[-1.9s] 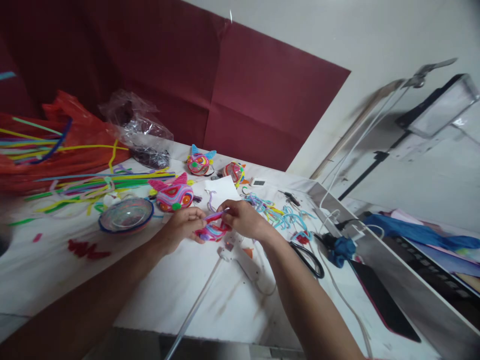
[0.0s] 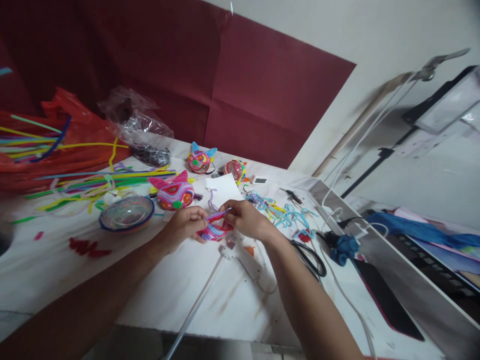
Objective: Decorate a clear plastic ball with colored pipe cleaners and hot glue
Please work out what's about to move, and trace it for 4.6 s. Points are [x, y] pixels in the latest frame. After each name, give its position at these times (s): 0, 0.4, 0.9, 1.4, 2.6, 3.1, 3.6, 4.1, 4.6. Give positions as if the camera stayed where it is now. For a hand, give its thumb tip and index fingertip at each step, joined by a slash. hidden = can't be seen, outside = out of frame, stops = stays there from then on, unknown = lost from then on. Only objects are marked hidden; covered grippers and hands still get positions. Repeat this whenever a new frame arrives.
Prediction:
pink and purple pipe-cleaner-covered ball: [215, 227] [214, 226] [214, 222] [213, 220] stops
white hot glue gun: [245, 258] [245, 258] [245, 258] [240, 245] [241, 241] [264, 233] [256, 246] [250, 244] [244, 242]
left hand: [212, 224]/[208, 222] [212, 222]/[208, 221] [208, 218]/[205, 217] [208, 217]/[204, 214] [209, 216]/[203, 214] [207, 214]/[201, 211] [207, 214]/[202, 212] [210, 216]/[204, 216] [208, 217]/[205, 216]
right hand: [228, 215]/[216, 217] [225, 213]/[214, 213] [237, 204]/[230, 208] [250, 264]/[244, 255] [247, 265]/[241, 249] [262, 250]/[253, 231] [263, 276]/[252, 254] unknown

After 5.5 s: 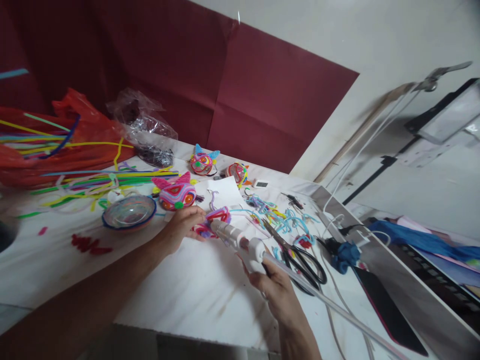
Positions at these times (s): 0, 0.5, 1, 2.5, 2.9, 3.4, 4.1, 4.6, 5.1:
white hot glue gun: [245, 246] [244, 247] hidden [259, 242] [260, 242] [261, 244] [251, 249] [265, 244] [262, 241]

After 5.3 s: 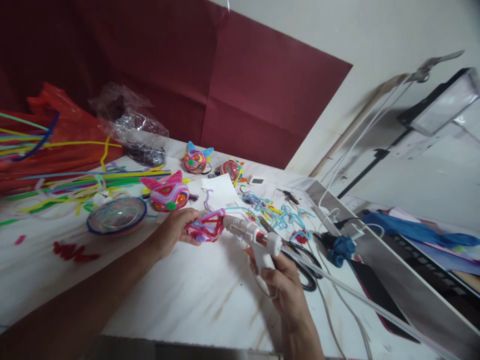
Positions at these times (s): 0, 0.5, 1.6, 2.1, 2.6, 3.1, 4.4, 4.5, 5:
white hot glue gun: [257, 240] [257, 241] hidden [246, 249] [247, 260] stops
left hand: [203, 215]/[201, 220] [204, 215]/[201, 221] [197, 206]/[198, 215] [196, 206]/[196, 212] [202, 214]/[200, 218] [204, 217]/[200, 221] [204, 217]/[201, 223] [204, 220]/[202, 225] [205, 225]/[204, 226]

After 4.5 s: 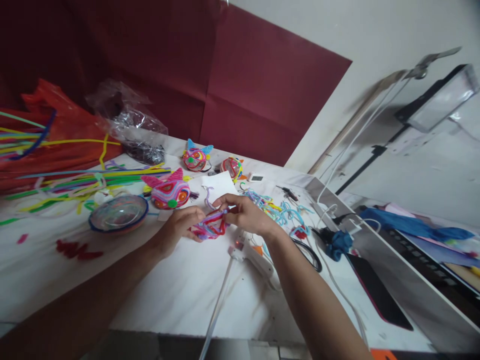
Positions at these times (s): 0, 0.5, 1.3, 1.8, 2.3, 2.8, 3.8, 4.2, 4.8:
pink and purple pipe-cleaner-covered ball: [209, 226] [212, 228] [208, 232] [201, 234] [200, 233] [200, 221] [204, 213] [203, 210] [204, 209]
left hand: [206, 217]/[204, 222] [207, 221]/[206, 223] [208, 218]/[208, 223] [205, 224]/[199, 217] [200, 225]/[196, 214] [200, 216]/[199, 203] [200, 213]/[199, 205] [199, 212]/[194, 215] [200, 212]/[193, 216]
right hand: [227, 220]/[215, 209] [227, 221]/[216, 207] [224, 225]/[211, 208] [212, 226]/[198, 209] [205, 226]/[193, 209] [212, 211]/[208, 207] [207, 227]/[198, 222] [206, 228]/[199, 219] [208, 226]/[204, 217]

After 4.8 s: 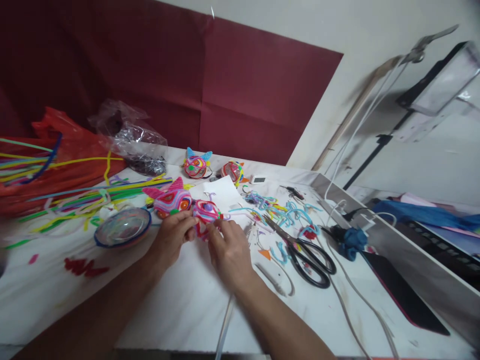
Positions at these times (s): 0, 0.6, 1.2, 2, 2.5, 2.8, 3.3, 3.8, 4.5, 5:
left hand: [202, 219]/[195, 224] [204, 222]/[198, 224] [203, 223]/[200, 225] [203, 220]/[198, 224] [205, 220]/[197, 227] [205, 220]/[200, 225] [205, 221]/[198, 227] [205, 219]/[195, 222] [210, 222]/[203, 224] [211, 223]/[207, 220]
right hand: [211, 233]/[206, 225] [206, 236]/[199, 230] [202, 239]/[196, 235] [209, 236]/[200, 233] [213, 232]/[210, 231] [216, 230]/[212, 228] [216, 228]/[213, 227] [222, 219]/[220, 219] [216, 224]/[220, 218] [215, 224]/[224, 211]

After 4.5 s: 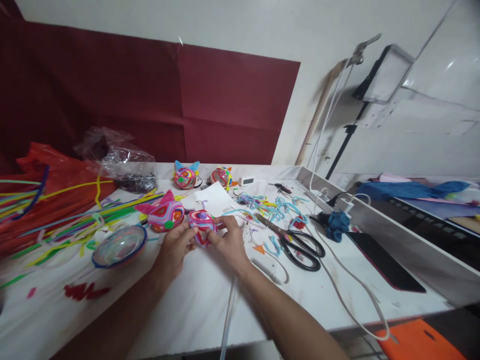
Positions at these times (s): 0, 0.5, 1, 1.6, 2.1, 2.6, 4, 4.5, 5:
left hand: [202, 228]/[197, 231] [203, 228]/[200, 227] [207, 232]/[200, 226] [205, 231]/[199, 224] [202, 228]/[198, 221] [205, 231]/[198, 225] [204, 230]/[195, 223] [192, 223]/[185, 220] [195, 225]/[182, 217]
right hand: [210, 230]/[212, 223] [208, 229]/[216, 217] [207, 231]/[216, 217] [207, 230]/[215, 216] [209, 229]/[214, 219] [208, 232]/[207, 235] [204, 235]/[202, 239] [208, 228]/[212, 226] [205, 232]/[219, 222]

